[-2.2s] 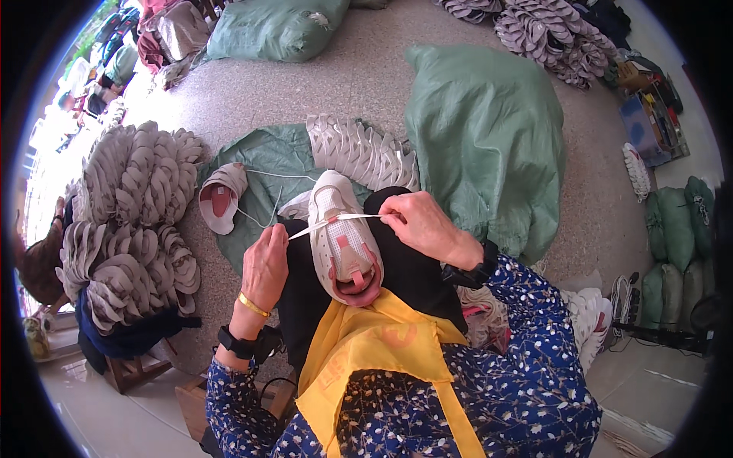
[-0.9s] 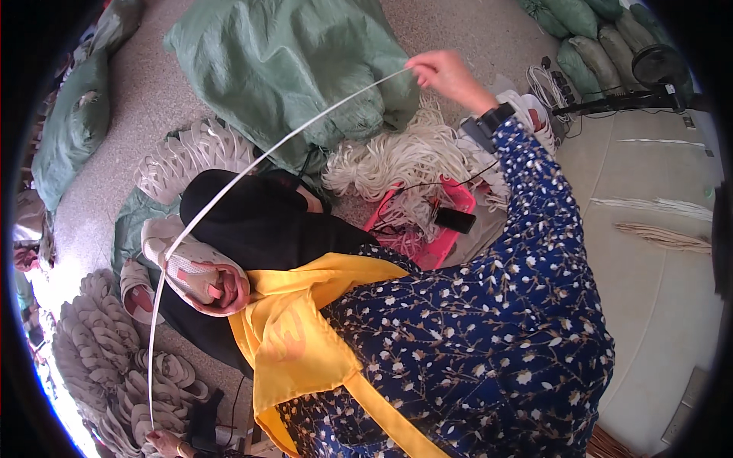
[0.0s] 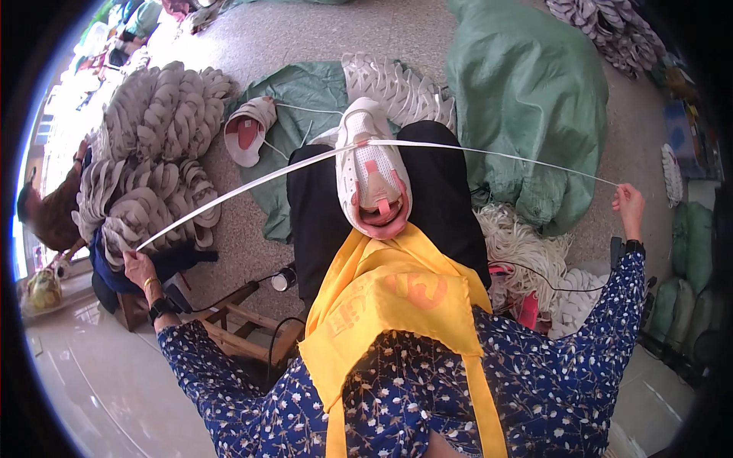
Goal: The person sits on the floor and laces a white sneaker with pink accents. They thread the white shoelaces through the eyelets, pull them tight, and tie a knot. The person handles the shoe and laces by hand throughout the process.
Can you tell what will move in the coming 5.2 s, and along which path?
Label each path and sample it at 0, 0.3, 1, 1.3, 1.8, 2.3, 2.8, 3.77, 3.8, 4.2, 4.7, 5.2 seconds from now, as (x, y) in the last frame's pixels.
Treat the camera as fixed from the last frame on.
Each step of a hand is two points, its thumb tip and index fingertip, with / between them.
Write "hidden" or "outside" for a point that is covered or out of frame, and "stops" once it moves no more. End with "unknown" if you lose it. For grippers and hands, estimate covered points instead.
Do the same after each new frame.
flat white shoelace: (366, 143) (376, 132) (381, 132) (389, 127) (387, 123) (391, 124) (374, 140) (377, 145) stops
left hand: (133, 250)/(132, 249) (150, 219)/(148, 222) (163, 199)/(166, 202) (181, 169)/(183, 171) (183, 162)/(185, 160) (187, 161)/(190, 158) (180, 136)/(184, 139) (349, 155)/(346, 159) (349, 153)/(348, 157) (352, 145)/(350, 149) (354, 152)/(348, 152) (361, 148)/(359, 146)
right hand: (619, 186)/(617, 186) (631, 183)/(628, 185) (626, 156)/(625, 157) (621, 146)/(620, 147) (612, 128)/(611, 129) (607, 129)/(605, 130) (598, 118)/(594, 124) (403, 132)/(393, 122) (403, 132)/(393, 121) (405, 137)/(398, 123) stops

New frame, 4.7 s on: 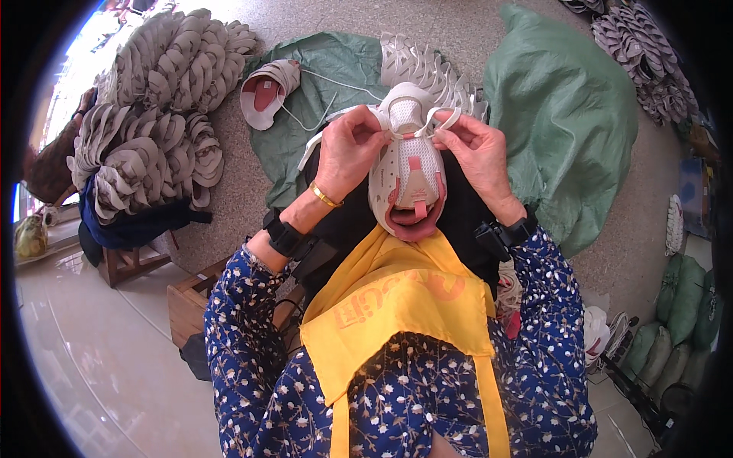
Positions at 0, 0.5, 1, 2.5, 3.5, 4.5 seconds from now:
flat white shoelace: (408, 135) (414, 135) (410, 137) (411, 136) (404, 137) (392, 140)
left hand: (383, 134)/(378, 134) (394, 135)/(393, 133) (388, 140)/(377, 136) (413, 142)/(386, 127) (392, 155)/(388, 130) (387, 146)/(371, 132)
right hand: (440, 130)/(435, 115) (438, 129)/(433, 119) (433, 128)/(431, 121) (432, 140)/(428, 132) (422, 153)/(421, 144) (403, 150)/(403, 146)

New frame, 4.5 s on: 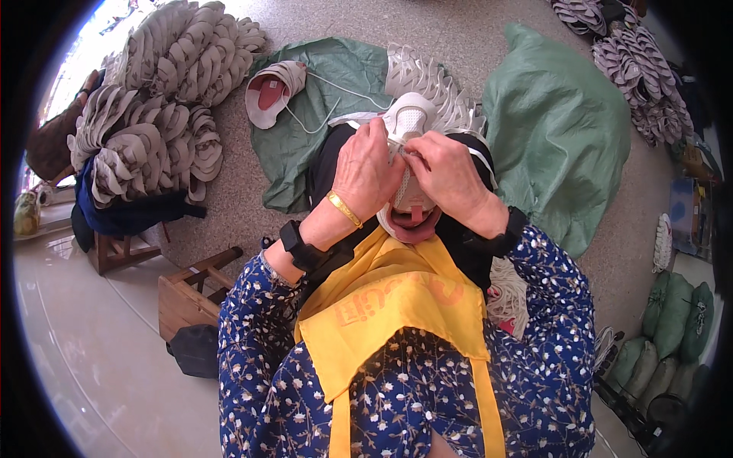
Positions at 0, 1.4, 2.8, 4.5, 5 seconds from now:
flat white shoelace: (401, 145) (417, 154) (431, 137) (418, 130) (413, 140)
left hand: (396, 151)/(382, 136) (398, 146)/(396, 134) (433, 139)/(426, 137) (406, 125)/(410, 117) (395, 143)/(384, 139)
right hand: (411, 155)/(412, 151) (478, 206)/(493, 210) (440, 122)/(436, 121) unknown

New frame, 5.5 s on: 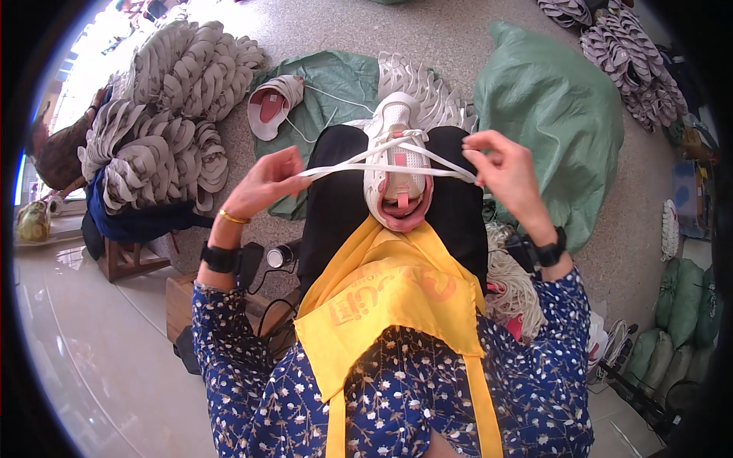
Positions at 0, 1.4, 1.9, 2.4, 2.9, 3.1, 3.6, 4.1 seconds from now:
left hand: (309, 178)/(297, 182) (385, 141)/(379, 136) (377, 130)/(374, 127) (393, 137)/(383, 142) (389, 130)/(386, 139) (385, 134)/(380, 143) stops
right hand: (469, 150)/(470, 142) (422, 133)/(420, 134) (421, 133)/(417, 134) (421, 123)/(418, 125) (419, 117)/(416, 125) (420, 114)/(417, 124) (422, 113)/(420, 124) (419, 123)/(420, 124)

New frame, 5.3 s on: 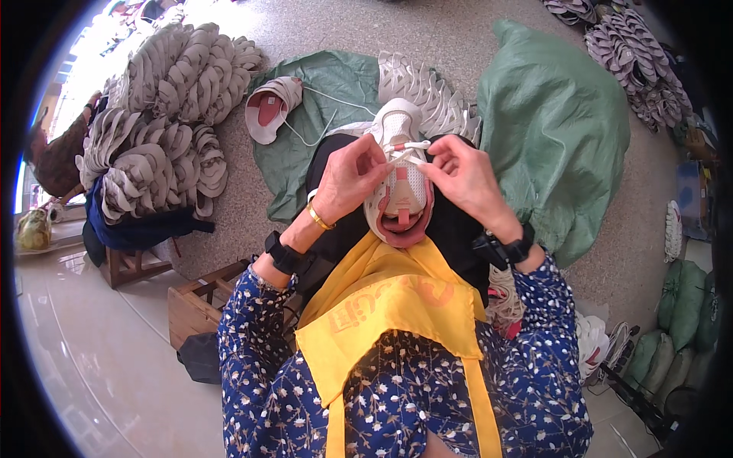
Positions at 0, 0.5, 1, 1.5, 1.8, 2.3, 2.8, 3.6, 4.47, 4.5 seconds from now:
left hand: (386, 167)/(376, 164) (385, 166)/(374, 162) (359, 174)/(344, 168) (358, 184)/(340, 178) (381, 181)/(371, 169) (377, 177)/(371, 173) (386, 163)/(372, 162) (367, 171)/(355, 175) (359, 181)/(353, 179) (354, 181)/(349, 179)
right hand: (424, 165)/(435, 153) (425, 141)/(427, 136) (417, 150)/(422, 148) (417, 172)/(426, 160) (422, 172)/(429, 163) (424, 175)/(431, 166) (410, 155)/(412, 145) (420, 167)/(424, 159) (457, 169)/(454, 162) (462, 170)/(459, 162)

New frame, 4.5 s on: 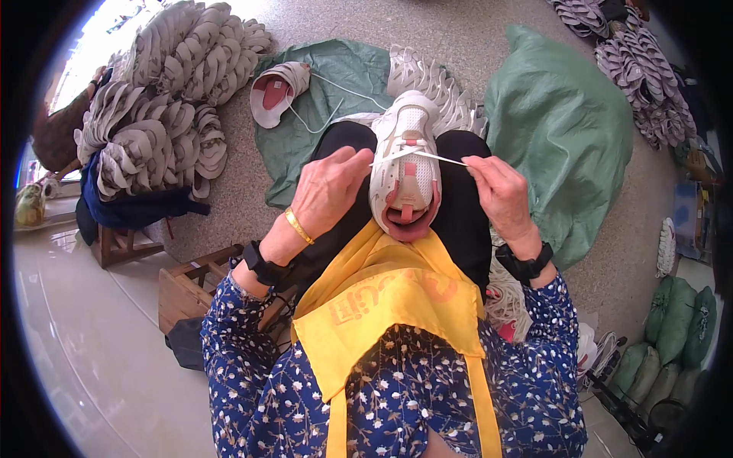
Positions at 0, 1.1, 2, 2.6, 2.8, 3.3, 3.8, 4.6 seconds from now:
left hand: (364, 169)/(359, 166) (182, 179)/(179, 185) (236, 174)/(236, 175) (362, 172)/(357, 165) (366, 160)/(361, 154) (374, 159)/(364, 156) (380, 148)/(371, 147) (387, 155)/(381, 151)
right hand: (473, 168)/(471, 160) (592, 222)/(589, 213) (550, 199)/(543, 197) (442, 150)/(441, 129) (439, 149)/(438, 128) (438, 152)/(438, 139) (429, 153)/(433, 145) (429, 154)/(434, 147)

